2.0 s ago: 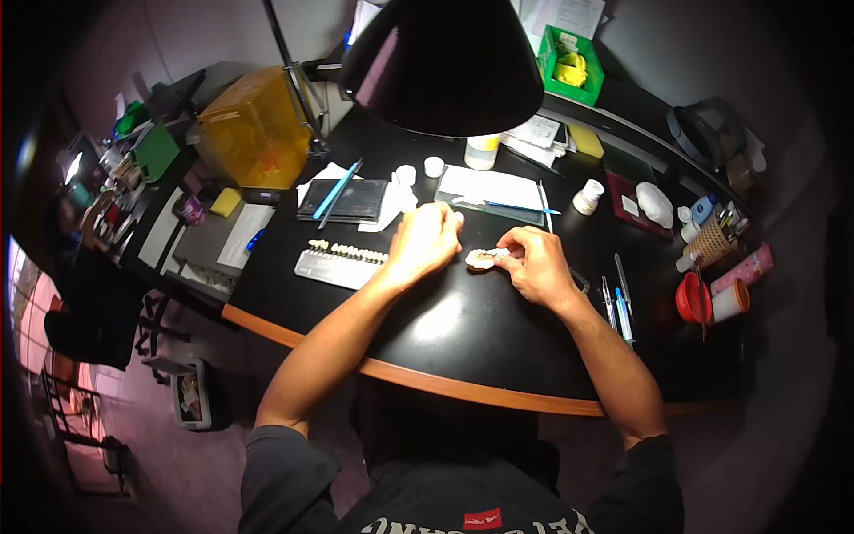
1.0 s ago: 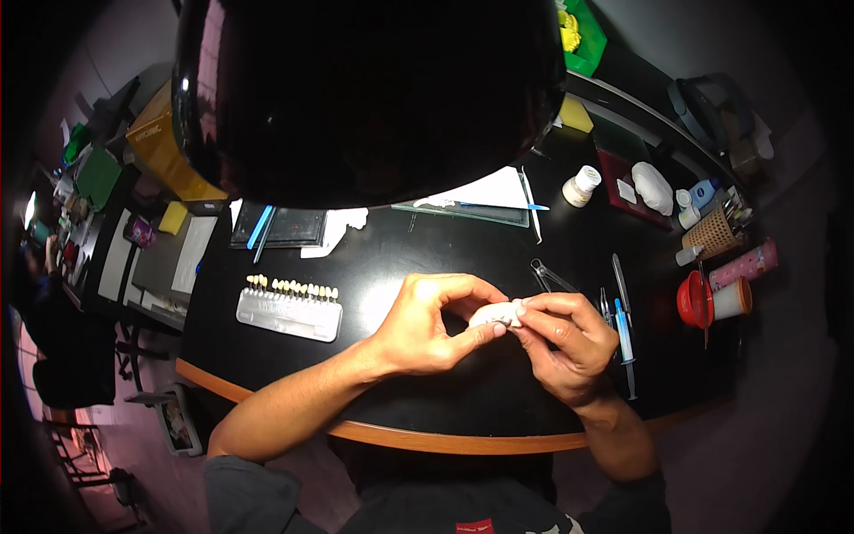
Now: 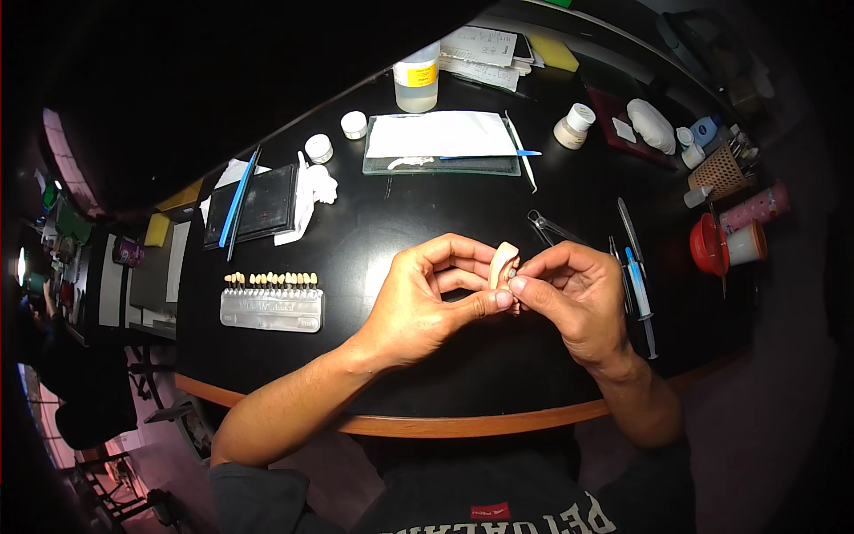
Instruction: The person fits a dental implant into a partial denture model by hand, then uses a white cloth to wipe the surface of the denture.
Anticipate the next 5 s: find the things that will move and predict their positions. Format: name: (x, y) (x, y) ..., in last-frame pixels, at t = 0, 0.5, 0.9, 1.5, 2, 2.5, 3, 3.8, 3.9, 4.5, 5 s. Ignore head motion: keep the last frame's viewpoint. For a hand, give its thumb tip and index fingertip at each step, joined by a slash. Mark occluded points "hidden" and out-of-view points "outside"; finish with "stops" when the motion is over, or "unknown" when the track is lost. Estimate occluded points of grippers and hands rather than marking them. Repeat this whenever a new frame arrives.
beige plaster dental model: (504, 271) (504, 271) (504, 270) (502, 270) (502, 271) (493, 285) (487, 282) (497, 295) stops
small gray metal dental bridge: (514, 272) (513, 277) (514, 274) (512, 276) (509, 271) (499, 268) (493, 267) (498, 279) stops
left hand: (508, 296)/(502, 259) (512, 302)/(503, 258) (509, 295)/(504, 255) (509, 295)/(502, 256) (506, 285)/(505, 253) (473, 257)/(509, 256) (462, 251)/(508, 262) (485, 283)/(492, 279) (485, 285)/(492, 281) (481, 279)/(490, 276) (476, 278)/(490, 285)
right hand: (517, 281)/(518, 277) (518, 281)/(521, 274) (520, 278)/(522, 273) (526, 279)/(517, 270) (525, 275)/(514, 264) (523, 276)/(520, 254) (518, 281)/(516, 256) (517, 285)/(510, 265) (517, 286)/(510, 265) (518, 281)/(511, 264) (523, 282)/(518, 262)

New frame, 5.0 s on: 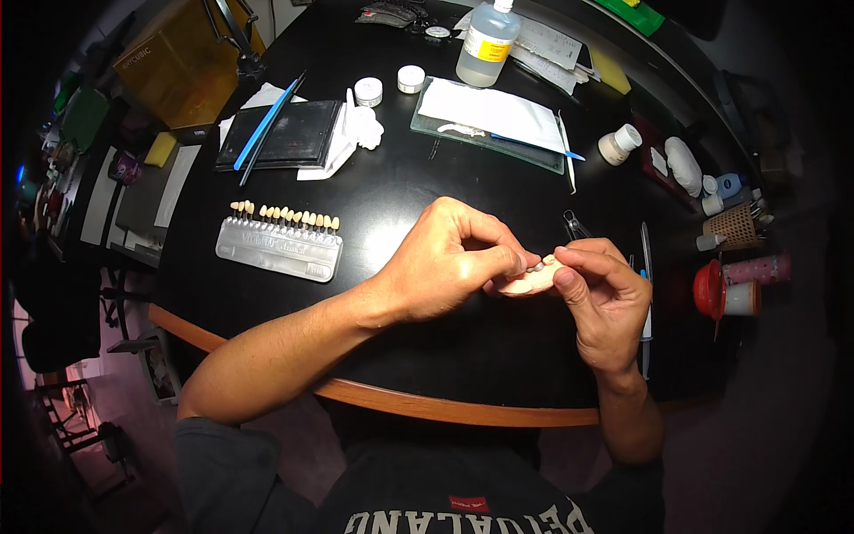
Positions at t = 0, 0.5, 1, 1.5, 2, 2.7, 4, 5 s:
beige plaster dental model: (528, 280) (527, 281) (525, 283) (537, 268) (538, 268) (536, 278) (542, 257) (541, 262)
small gray metal dental bridge: (535, 267) (534, 268) (532, 268) (540, 257) (549, 259) (545, 272) (554, 246) (595, 248)
left hand: (514, 260)/(524, 271) (511, 259)/(529, 266) (501, 255)/(529, 270) (520, 276)/(529, 250) (530, 295)/(532, 254) (524, 303)/(534, 265) (534, 289)/(547, 225) (527, 279)/(530, 244)
right hand: (555, 276)/(556, 255) (555, 275)/(557, 256) (555, 279)/(558, 259) (565, 272)/(568, 255) (560, 283)/(569, 249) (538, 296)/(554, 268) (553, 278)/(575, 242) (590, 264)/(598, 250)

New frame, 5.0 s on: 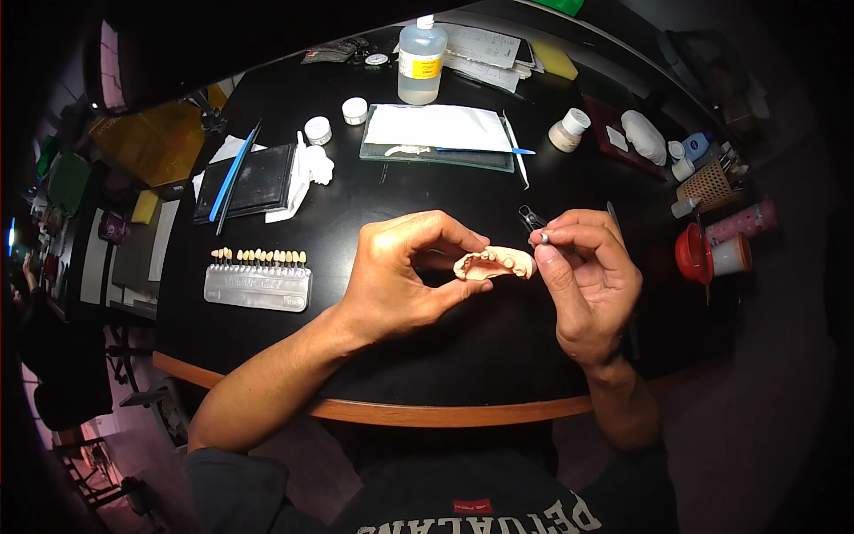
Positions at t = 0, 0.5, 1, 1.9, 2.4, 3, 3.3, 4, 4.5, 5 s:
small gray metal dental bridge: (544, 238) (537, 251) (532, 254) (542, 240) (514, 261) (507, 256) (502, 256) (493, 262) (493, 256) (482, 275)
left hand: (485, 280)/(480, 246) (483, 272)/(478, 249) (484, 273)/(480, 248) (495, 291)/(494, 236) (500, 298)/(498, 253) (493, 287)/(491, 239) (492, 291)/(492, 246) (475, 282)/(480, 256) (497, 292)/(494, 232) (487, 285)/(487, 248)
right hand: (544, 253)/(547, 239) (536, 262)/(541, 250) (531, 265)/(538, 253) (543, 256)/(545, 244) (518, 271)/(520, 263) (506, 282)/(509, 256) (508, 283)/(510, 250) (501, 286)/(500, 253) (509, 273)/(518, 244) (505, 279)/(515, 269)

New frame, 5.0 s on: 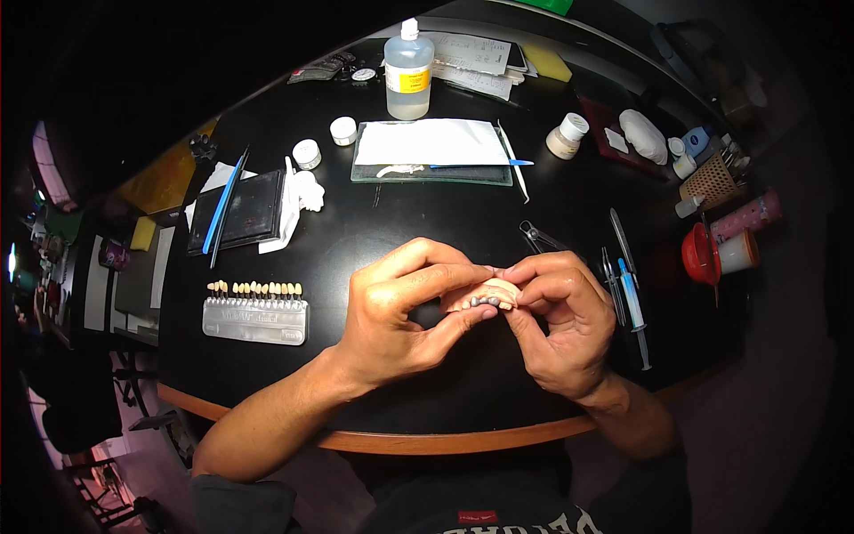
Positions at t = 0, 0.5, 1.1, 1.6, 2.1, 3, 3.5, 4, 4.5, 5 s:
beige plaster dental model: (483, 295) (498, 317) (497, 282) (501, 293) (505, 293) stops
small gray metal dental bridge: (484, 300) (485, 318) (489, 296) (490, 294) (494, 297) (493, 294) stops
left hand: (490, 311)/(488, 273) (484, 322)/(495, 288) (484, 306)/(479, 290) (484, 317)/(483, 302) (486, 317)/(485, 302) (488, 314)/(485, 294) (485, 318)/(490, 300) (483, 313)/(488, 297) (488, 311)/(484, 292) (486, 308)/(487, 289)
right hand: (509, 302)/(519, 293) (508, 323)/(513, 310) (502, 316)/(505, 256) (491, 329)/(507, 253) (495, 332)/(508, 251) (493, 327)/(509, 251) (495, 320)/(510, 247) stops

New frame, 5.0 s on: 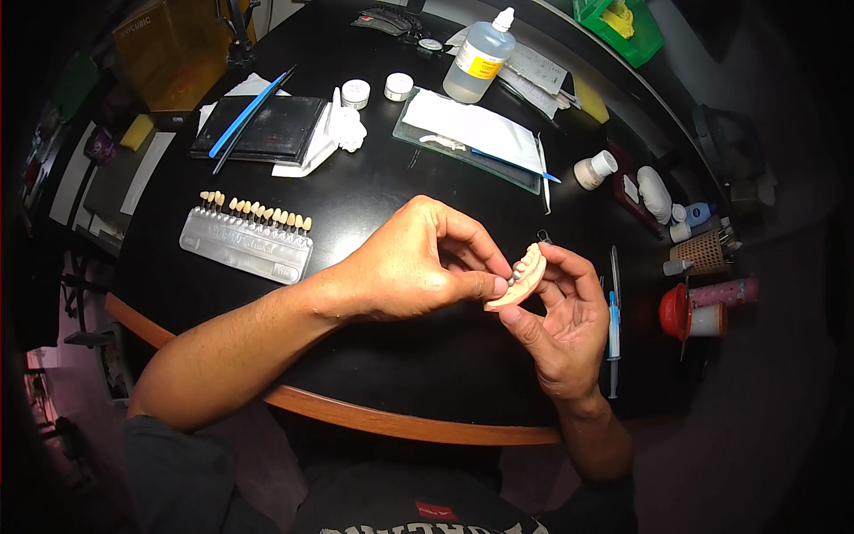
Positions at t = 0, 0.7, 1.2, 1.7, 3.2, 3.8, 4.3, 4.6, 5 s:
small gray metal dental bridge: (514, 279) (515, 280) (513, 283) (513, 282) (517, 275) (520, 283) (529, 276) (530, 275) (522, 273)
left hand: (505, 295)/(506, 278) (497, 300)/(504, 287) (509, 291)/(507, 280) (508, 286)/(507, 281) (506, 307)/(512, 267) (502, 306)/(517, 268) (508, 311)/(522, 278) (510, 311)/(524, 277) (513, 310)/(515, 270)
right hand: (504, 310)/(538, 246) (506, 309)/(538, 245) (499, 315)/(534, 248) (501, 316)/(535, 250) (521, 299)/(553, 256) (518, 306)/(558, 261) (521, 301)/(554, 261) stops

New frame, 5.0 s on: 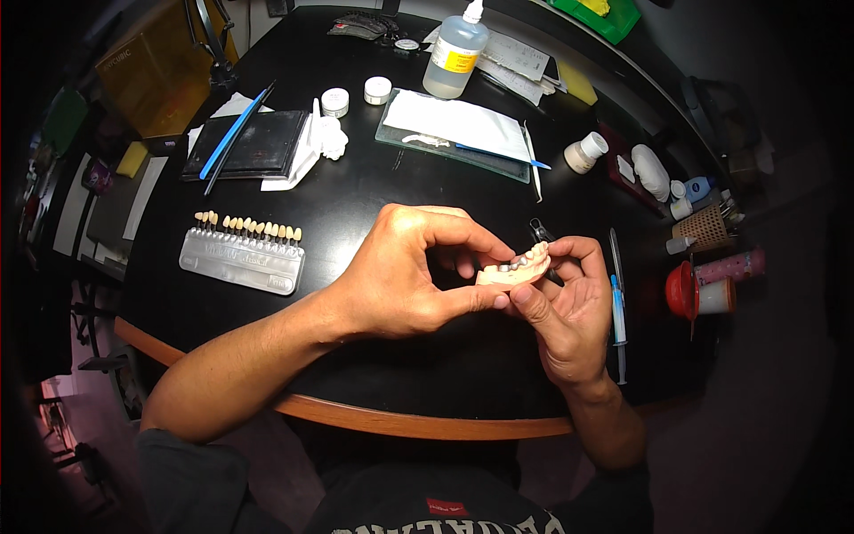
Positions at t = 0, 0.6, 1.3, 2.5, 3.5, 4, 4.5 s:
small gray metal dental bridge: (512, 264) (514, 267) (513, 269) (505, 277) stops
left hand: (505, 303)/(505, 262) (504, 309)/(502, 264) (506, 309)/(510, 259) (499, 290)/(496, 275) stops
right hand: (517, 291)/(547, 248) (518, 295)/(549, 248) (517, 296)/(550, 248) (503, 306)/(537, 253) stops

